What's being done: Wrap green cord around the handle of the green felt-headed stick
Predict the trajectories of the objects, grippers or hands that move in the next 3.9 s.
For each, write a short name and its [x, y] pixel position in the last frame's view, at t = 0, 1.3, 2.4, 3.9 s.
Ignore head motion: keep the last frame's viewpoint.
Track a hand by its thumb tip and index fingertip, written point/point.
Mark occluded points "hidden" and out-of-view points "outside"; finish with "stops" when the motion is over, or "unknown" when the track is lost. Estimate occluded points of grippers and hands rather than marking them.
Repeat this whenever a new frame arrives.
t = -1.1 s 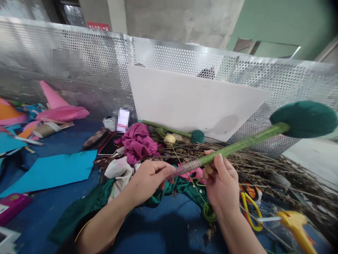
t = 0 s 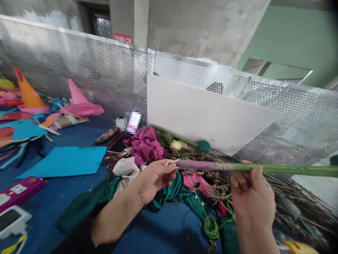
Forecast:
green felt-headed stick: [264, 169] [263, 166] [231, 161] [236, 194]
thin green cord: [210, 226] [210, 226] [236, 214] [212, 219]
left hand: [178, 167]/[175, 168] [168, 153]/[164, 159] [188, 181]/[191, 180] [183, 192]/[186, 194]
right hand: [255, 165]/[244, 164] [244, 164]/[233, 163] [218, 170]/[210, 177] [205, 167]/[197, 175]

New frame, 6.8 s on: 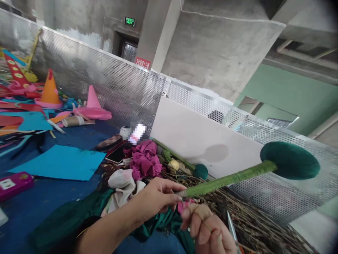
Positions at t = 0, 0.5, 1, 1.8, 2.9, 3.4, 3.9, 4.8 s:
green felt-headed stick: [224, 181] [227, 179] [223, 192] [243, 235] [215, 215] [216, 211] [226, 193] [228, 183]
thin green cord: [196, 209] [193, 212] [190, 216] [205, 253] [205, 252] [217, 220] [222, 203] [190, 220]
left hand: [186, 200]/[188, 191] [187, 201]/[188, 197] [179, 205]/[185, 198] [177, 216]/[181, 220] [175, 203]/[186, 202] [166, 196]/[175, 191] [167, 194]/[176, 188] [183, 201]/[189, 196]

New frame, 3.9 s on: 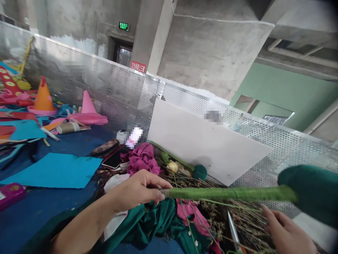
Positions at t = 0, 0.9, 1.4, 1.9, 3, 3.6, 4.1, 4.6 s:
green felt-headed stick: [222, 193] [224, 183] [220, 184] [219, 190] [236, 239] [212, 213] [205, 193] [214, 193]
thin green cord: [222, 204] [188, 224] hidden hidden outside outside [195, 240] [187, 230]
left hand: [163, 198]/[173, 192] [179, 205]/[186, 199] [181, 206]/[185, 209] [175, 206]/[180, 204] [177, 220]/[188, 218] [170, 205]/[183, 204] [158, 186]/[169, 184] [155, 185]/[163, 180]
right hand: [257, 210]/[260, 218] [189, 211]/[184, 223] unknown

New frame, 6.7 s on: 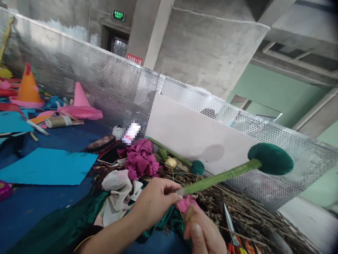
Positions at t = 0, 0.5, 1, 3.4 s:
green felt-headed stick: [219, 178] [228, 204] [235, 219] [206, 157]
thin green cord: [194, 235] [205, 252] [211, 253] [202, 180]
left hand: [182, 199]/[186, 199] [182, 210]/[187, 210] [178, 213]/[181, 216] [161, 175]/[168, 168]

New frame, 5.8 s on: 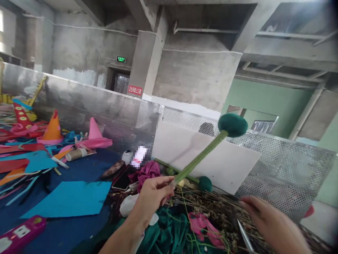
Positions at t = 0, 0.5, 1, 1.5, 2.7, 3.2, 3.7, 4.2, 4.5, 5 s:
green felt-headed stick: [200, 157] [216, 174] [218, 176] [218, 182] [242, 224] [215, 207] [209, 208] [221, 196] [218, 172] [214, 169]
thin green cord: hidden [194, 232] [194, 233] [194, 230] outside outside [209, 249] [206, 245] [206, 231] [195, 227]
left hand: [176, 186]/[176, 179] [187, 201]/[186, 192] [193, 203]/[192, 198] [189, 205]/[190, 199] [193, 219]/[201, 217] [182, 206]/[190, 203] [170, 205]/[174, 199] [174, 207]/[180, 199] [187, 200]/[188, 193] [191, 197]/[189, 194]

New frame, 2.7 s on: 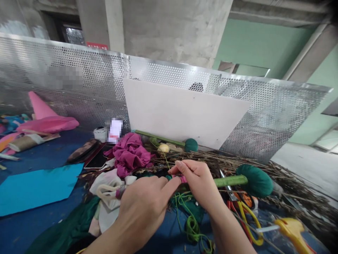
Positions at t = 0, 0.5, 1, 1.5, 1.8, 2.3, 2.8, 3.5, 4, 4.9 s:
green felt-headed stick: [219, 182] [192, 171] [184, 175] [197, 160] [193, 133] [189, 131] [191, 137] [198, 153] [207, 168] [216, 176]
thin green cord: [190, 222] [185, 221] [186, 206] [187, 198] [183, 193] [159, 206] [163, 206] [165, 209] [173, 209] [182, 212]
left hand: [166, 188]/[177, 184] [153, 178]/[164, 172] [135, 182]/[144, 173] [138, 184]/[150, 172] [152, 175]/[159, 163] [158, 170]/[163, 164] [162, 173]/[166, 175] [160, 179]/[163, 173] [159, 183]/[160, 190] [161, 184]/[172, 184]
right hand: [176, 161]/[171, 176] [209, 156]/[208, 170] unknown

